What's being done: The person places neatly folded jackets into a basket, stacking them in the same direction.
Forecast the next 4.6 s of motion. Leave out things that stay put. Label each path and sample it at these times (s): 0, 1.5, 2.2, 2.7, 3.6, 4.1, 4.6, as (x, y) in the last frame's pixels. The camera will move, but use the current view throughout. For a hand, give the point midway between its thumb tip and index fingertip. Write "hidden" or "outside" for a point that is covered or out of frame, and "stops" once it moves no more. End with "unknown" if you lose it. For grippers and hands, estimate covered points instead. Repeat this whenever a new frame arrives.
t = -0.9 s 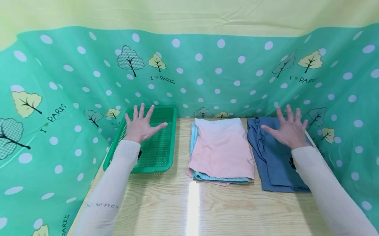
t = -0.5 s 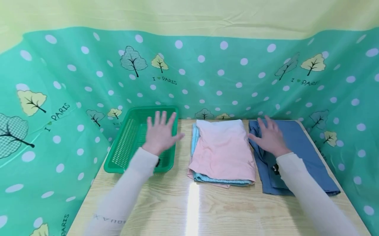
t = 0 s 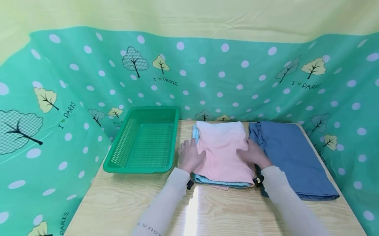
folded pink and light blue jacket: (223, 153) (219, 156) (195, 140) (172, 135) (155, 132) (146, 133) (141, 136)
left hand: (199, 146) (200, 145) (173, 130) (149, 122) (131, 120) (125, 121) (122, 126)
right hand: (242, 144) (235, 148) (212, 129) (192, 126) (175, 123) (168, 124) (162, 130)

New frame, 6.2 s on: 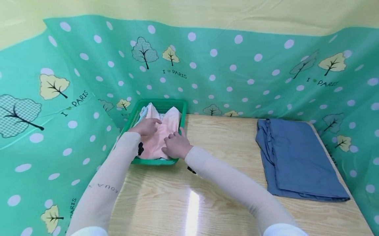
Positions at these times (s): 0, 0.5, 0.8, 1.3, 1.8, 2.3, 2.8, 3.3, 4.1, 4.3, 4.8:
folded dark blue jacket: (296, 158) (296, 158) (296, 158) (296, 158) (296, 158) (296, 158) (296, 158) (294, 158) (265, 157) (262, 158) (260, 159)
left hand: (155, 126) (154, 131) (157, 130) (178, 120) (210, 125) (240, 146) (253, 156) (258, 153) (242, 147) (236, 146) (241, 151)
right hand: (161, 145) (164, 146) (171, 147) (214, 140) (269, 136) (306, 150) (314, 159) (303, 160) (286, 154) (288, 155) (284, 158)

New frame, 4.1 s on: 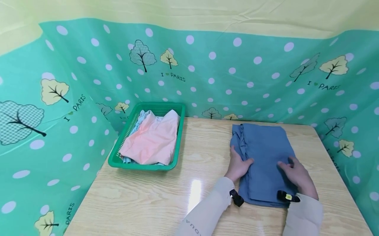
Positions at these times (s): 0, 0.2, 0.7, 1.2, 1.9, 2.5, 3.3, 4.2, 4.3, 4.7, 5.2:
folded dark blue jacket: (265, 163) (262, 164) (260, 164) (259, 166) (248, 165) (238, 159) (219, 144) (182, 137) (176, 135) (160, 127) (154, 126)
left hand: (241, 151) (236, 150) (241, 156) (243, 160) (231, 152) (220, 146) (200, 132) (158, 118) (153, 116) (138, 108) (132, 110)
right hand: (287, 159) (289, 160) (285, 163) (283, 159) (265, 155) (254, 147) (236, 134) (199, 120) (194, 119) (177, 114) (169, 117)

